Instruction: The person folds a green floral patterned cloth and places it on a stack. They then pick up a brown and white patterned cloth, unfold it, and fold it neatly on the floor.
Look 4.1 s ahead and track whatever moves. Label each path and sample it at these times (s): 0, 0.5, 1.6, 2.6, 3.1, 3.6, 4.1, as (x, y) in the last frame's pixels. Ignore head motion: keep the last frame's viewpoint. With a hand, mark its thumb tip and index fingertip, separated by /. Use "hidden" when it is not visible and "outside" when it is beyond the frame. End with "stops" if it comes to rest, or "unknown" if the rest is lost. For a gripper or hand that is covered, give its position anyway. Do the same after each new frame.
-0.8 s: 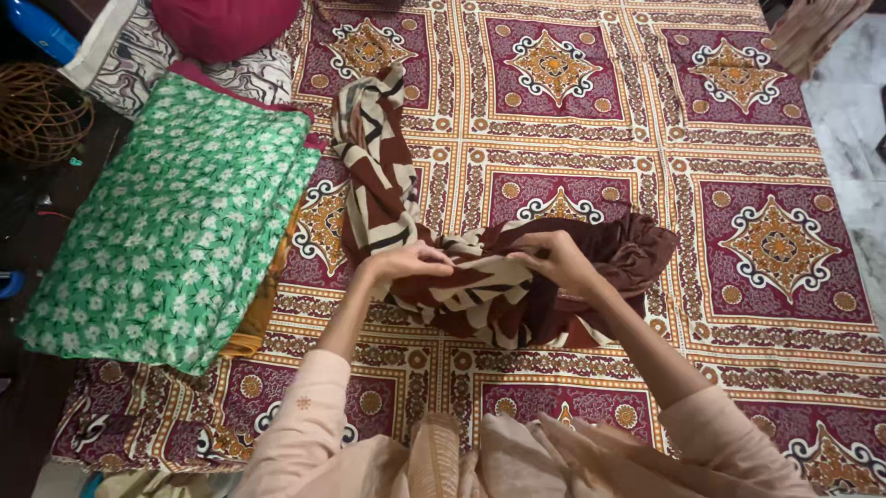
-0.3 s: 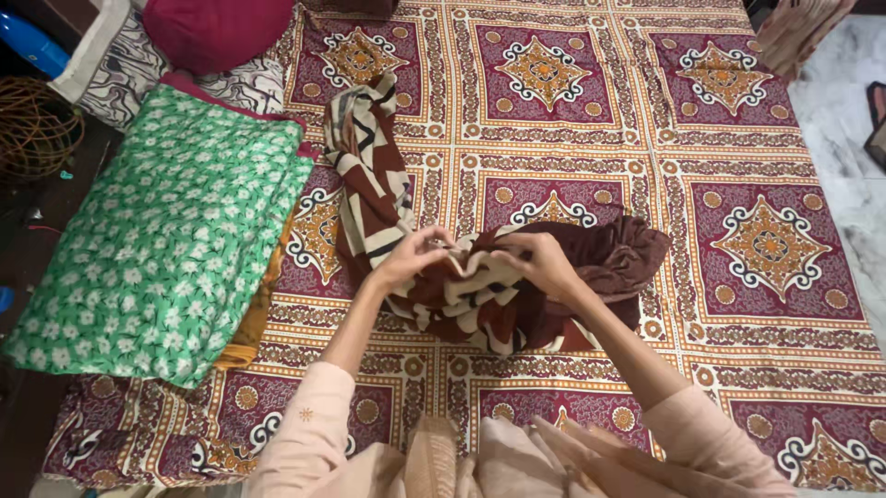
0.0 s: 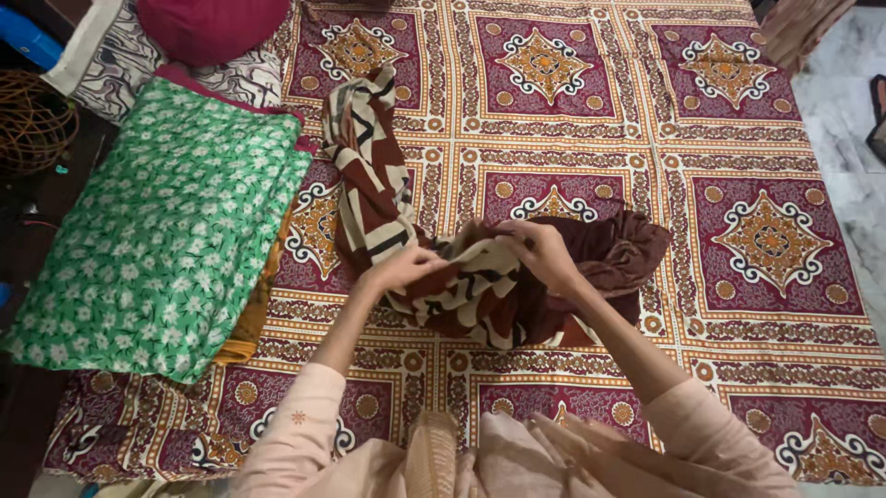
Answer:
left hand: (445, 266)/(445, 266) (462, 238)/(467, 245) (423, 274)/(417, 259) (438, 245)/(438, 248) (357, 198)/(331, 192) (411, 255)/(416, 254) (428, 211)/(438, 205)
right hand: (501, 241)/(498, 227) (490, 258)/(485, 247) (524, 240)/(521, 235) (517, 244)/(508, 238) (533, 228)/(525, 217) (518, 244)/(512, 244) (519, 232)/(518, 223)

